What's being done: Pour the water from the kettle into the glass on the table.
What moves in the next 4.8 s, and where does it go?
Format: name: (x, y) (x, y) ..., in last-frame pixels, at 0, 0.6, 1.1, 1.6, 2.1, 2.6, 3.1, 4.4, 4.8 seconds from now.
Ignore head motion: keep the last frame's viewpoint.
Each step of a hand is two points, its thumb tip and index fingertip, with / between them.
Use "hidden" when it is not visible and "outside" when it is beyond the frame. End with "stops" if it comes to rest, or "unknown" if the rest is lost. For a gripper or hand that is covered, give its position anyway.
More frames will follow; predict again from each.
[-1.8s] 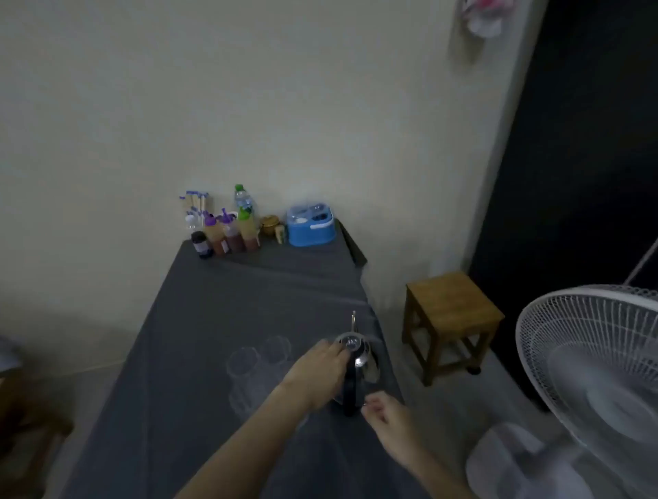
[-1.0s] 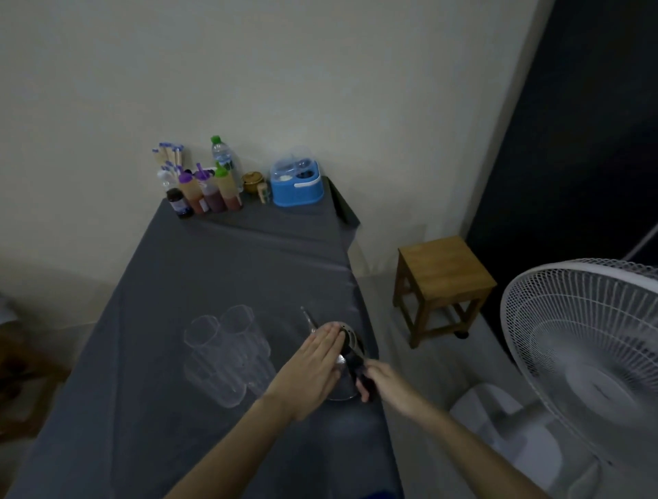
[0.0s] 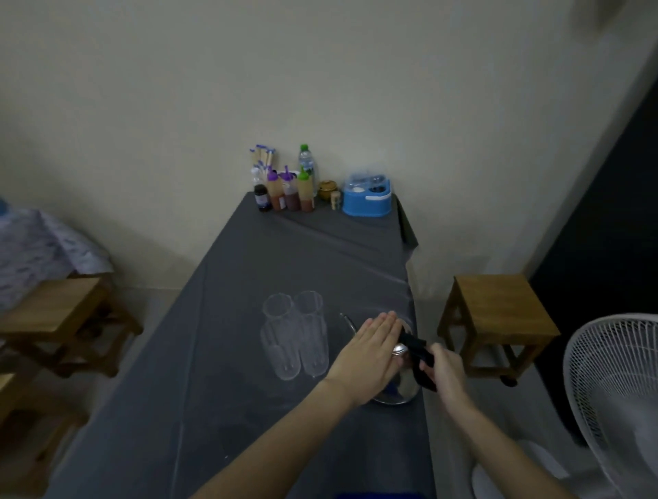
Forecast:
steel kettle with black handle: (397, 368) (381, 356) (375, 348) (376, 344) (382, 341) (383, 343) (383, 340) (372, 361) (345, 346)
left hand: (398, 355)/(393, 322) (367, 343)/(362, 298) (350, 336)/(353, 289) (347, 334)/(344, 289) (357, 328)/(342, 289) (362, 330)/(342, 291) (360, 331)/(345, 289) (360, 332)/(355, 295) (333, 319)/(329, 283)
right hand: (430, 349)/(419, 357) (405, 317)/(395, 332) (393, 297)/(387, 320) (385, 289)/(381, 316) (383, 284)/(388, 310) (385, 285)/(389, 311) (386, 283)/(391, 309) (402, 315)/(389, 334) (373, 299)/(360, 319)

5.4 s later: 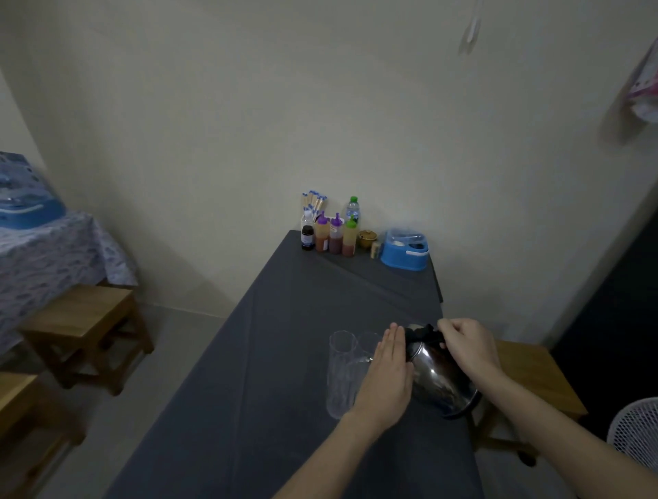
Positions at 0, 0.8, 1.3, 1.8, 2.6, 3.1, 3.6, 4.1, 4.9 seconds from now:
steel kettle with black handle: (440, 374) (439, 369) (437, 366) (436, 366) (441, 385) (445, 373) (444, 339) (439, 328) (446, 325)
left hand: (408, 359)/(398, 322) (411, 354)/(394, 323) (409, 353)/(394, 319) (408, 358)/(392, 318) (415, 359)/(410, 325) (437, 341)/(427, 316) (422, 321)/(404, 298) (414, 321)/(395, 297) (423, 317)/(402, 295)
right hand: (440, 321)/(439, 345) (433, 318)/(432, 340) (432, 315)/(433, 337) (429, 315)/(429, 336) (457, 341)/(452, 362) (468, 338)/(458, 354) (443, 299)/(450, 319) (426, 287)/(428, 304) (431, 285)/(434, 299)

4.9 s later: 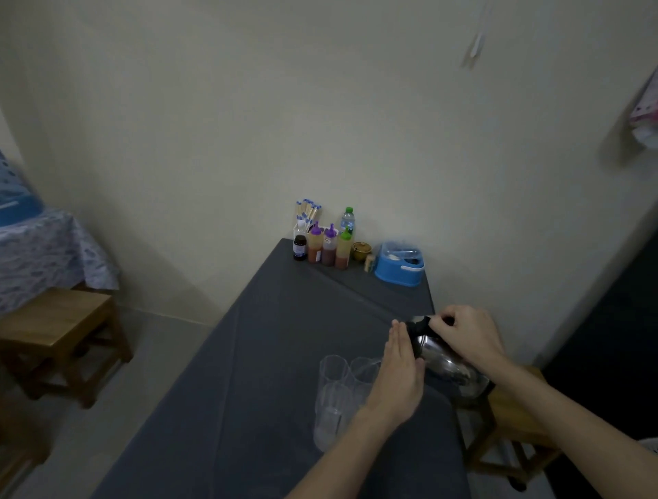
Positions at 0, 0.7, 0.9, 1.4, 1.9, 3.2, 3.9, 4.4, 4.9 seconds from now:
steel kettle with black handle: (449, 360) (453, 376) (452, 390) (429, 383) (411, 360) (405, 343) (405, 335) (401, 329) (400, 332)
left hand: (424, 351)/(401, 323) (421, 363)/(410, 325) (436, 362)/(417, 331) (408, 352)/(405, 320) (377, 342)/(365, 310) (374, 347)/(354, 316) (372, 349)/(350, 316) (369, 349)/(342, 317) (369, 353)/(343, 320)
right hand: (433, 315)/(436, 330) (449, 326)/(451, 347) (458, 341)/(460, 366) (449, 339)/(439, 356) (405, 311)/(406, 333) (384, 302)/(392, 319) (377, 299)/(390, 314) (367, 299)/(384, 312) (369, 303)/(384, 317)

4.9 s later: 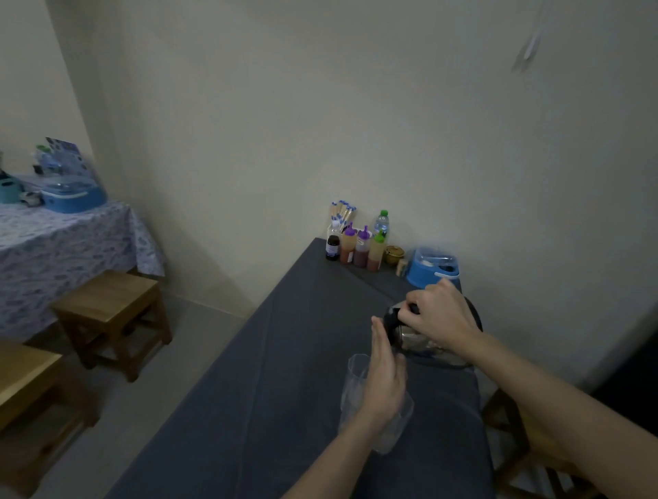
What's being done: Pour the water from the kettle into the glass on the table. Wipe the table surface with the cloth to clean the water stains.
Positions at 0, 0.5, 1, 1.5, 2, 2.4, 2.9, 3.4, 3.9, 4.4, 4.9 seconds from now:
steel kettle with black handle: (432, 336) (458, 384) (474, 464) (468, 460) (463, 456) stops
left hand: (400, 353)/(375, 318) (434, 360)/(437, 325) (471, 432)/(488, 402) (468, 444)/(487, 413) outside/(466, 466) outside outside outside/(189, 490) stops
right hand: (403, 304)/(417, 319) (478, 345)/(473, 363) (516, 452)/(506, 454) (502, 471)/(498, 475) outside outside outside outside outside outside outside

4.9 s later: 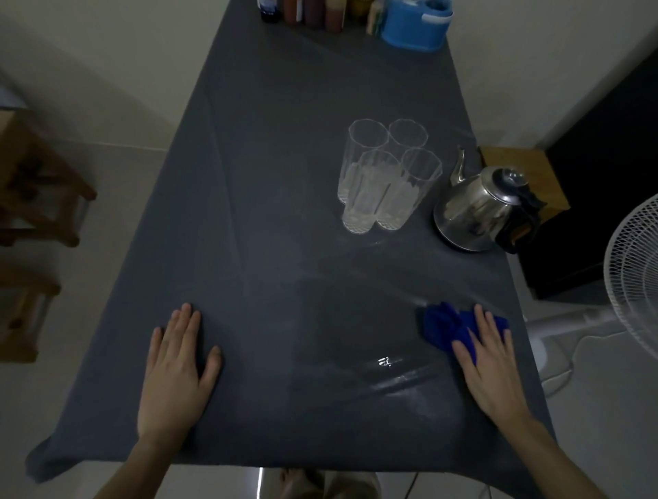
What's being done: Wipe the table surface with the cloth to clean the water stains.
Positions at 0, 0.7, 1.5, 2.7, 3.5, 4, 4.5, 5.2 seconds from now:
blue cloth: (464, 331) (288, 336) (277, 361) (350, 317) (296, 322) (481, 347) (297, 371) (435, 358)
left hand: (217, 346)/(196, 312) (216, 347)/(196, 312) (197, 347)/(190, 315) (203, 343)/(194, 313) stops
right hand: (458, 338)/(460, 316) (272, 354)/(269, 321) (253, 383)/(257, 346) (346, 341)/(340, 304) (279, 344)/(280, 309) (475, 362)/(476, 335) (284, 395)/(276, 358) (420, 370)/(418, 339)

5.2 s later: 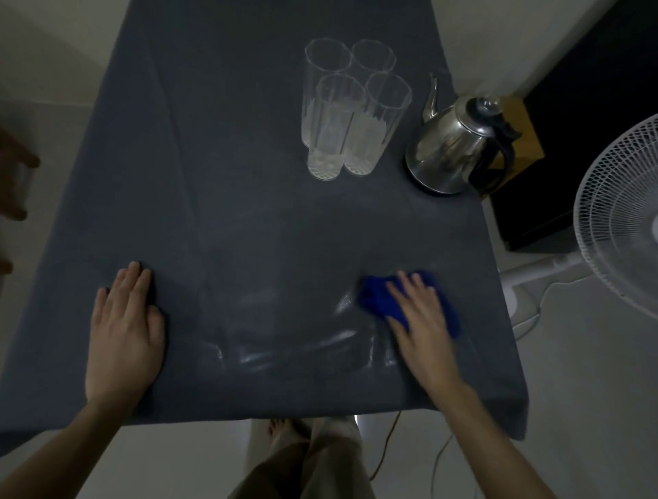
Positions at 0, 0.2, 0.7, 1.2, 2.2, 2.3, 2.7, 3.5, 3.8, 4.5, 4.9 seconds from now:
blue cloth: (407, 301) (276, 329) (459, 320) (305, 330) (291, 330) (318, 333) (413, 317) (211, 206) (205, 280) (408, 294) (277, 286)
right hand: (392, 315)/(390, 285) (261, 358)/(253, 319) (451, 330)/(449, 307) (272, 354)/(280, 320) (268, 357)/(263, 325) (304, 358)/(294, 327) (397, 332)/(390, 304) (182, 210)/(187, 189) (177, 305)/(175, 284) (398, 308)/(391, 287) (252, 312)/(267, 282)

